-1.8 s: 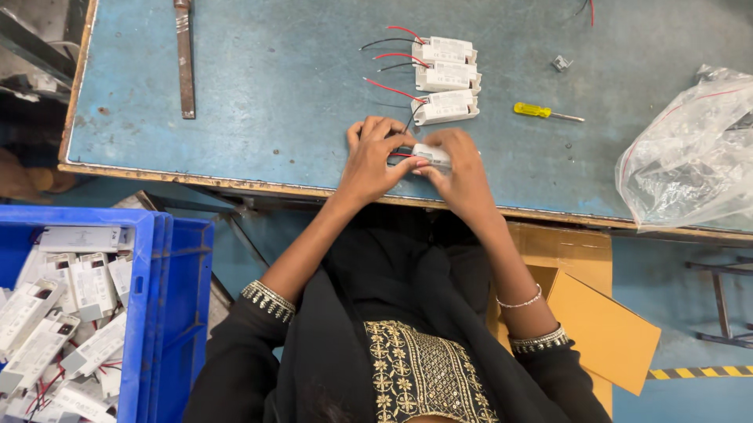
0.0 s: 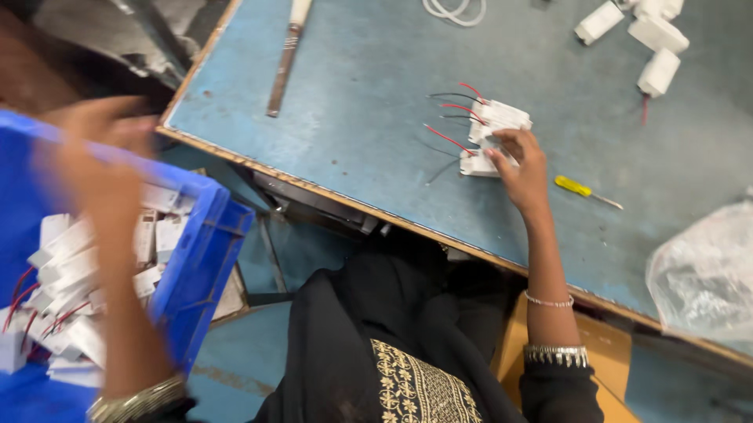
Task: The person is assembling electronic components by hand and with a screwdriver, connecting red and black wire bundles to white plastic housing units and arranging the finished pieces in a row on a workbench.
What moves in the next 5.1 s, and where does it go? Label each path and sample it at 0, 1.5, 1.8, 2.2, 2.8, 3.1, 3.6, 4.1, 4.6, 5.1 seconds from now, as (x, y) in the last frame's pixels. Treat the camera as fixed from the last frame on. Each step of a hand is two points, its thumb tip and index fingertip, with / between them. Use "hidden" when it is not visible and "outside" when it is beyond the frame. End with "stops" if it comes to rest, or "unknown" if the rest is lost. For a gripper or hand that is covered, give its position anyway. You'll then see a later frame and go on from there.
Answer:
white driver housing with wires: (485, 163) (484, 203) (485, 201) (497, 201) (480, 207) (477, 219) (481, 223) (477, 222) (486, 204) (483, 203)
small grey plastic cover: (614, 126) (614, 126) (614, 126) (456, 217) hidden hidden hidden hidden hidden hidden
left hand: (181, 149)/(187, 135) (465, 198)/(462, 193) (466, 195)/(460, 190) (464, 196)/(459, 192) (460, 203)/(456, 198) (460, 214)/(455, 210) (459, 215)/(453, 210) (461, 212)/(455, 208) (462, 201)/(456, 195) (460, 201)/(456, 198)
right hand: (487, 151)/(496, 135) (501, 197)/(507, 196) (481, 213)/(492, 199) (445, 226)/(454, 215) (492, 203)/(502, 193) (479, 213)/(483, 206) (480, 214)/(484, 196) (472, 219)/(479, 201) (479, 208)/(481, 191) (474, 206)/(477, 190)

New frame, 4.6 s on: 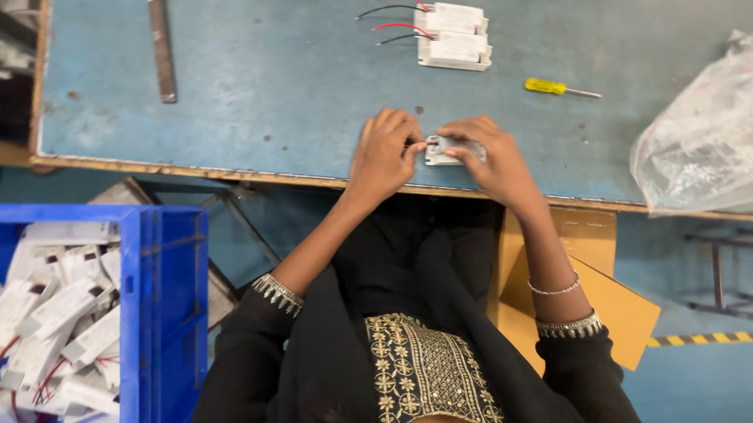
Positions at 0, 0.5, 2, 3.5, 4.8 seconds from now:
pair of white driver housings with wires: (453, 36) (453, 36) (453, 36) (453, 36) (471, 51)
clear plastic bag of parts: (699, 139) (699, 139) (699, 139) (706, 136) (746, 143)
left hand: (425, 147)/(418, 142) (423, 147)/(418, 145) (434, 159)/(427, 146) (238, 142)/(214, 117) (481, 91)/(484, 18)
right hand: (447, 153)/(445, 131) (440, 151)/(440, 131) (431, 165)/(443, 144) (711, 92)/(752, 83) (588, 43)/(594, 41)

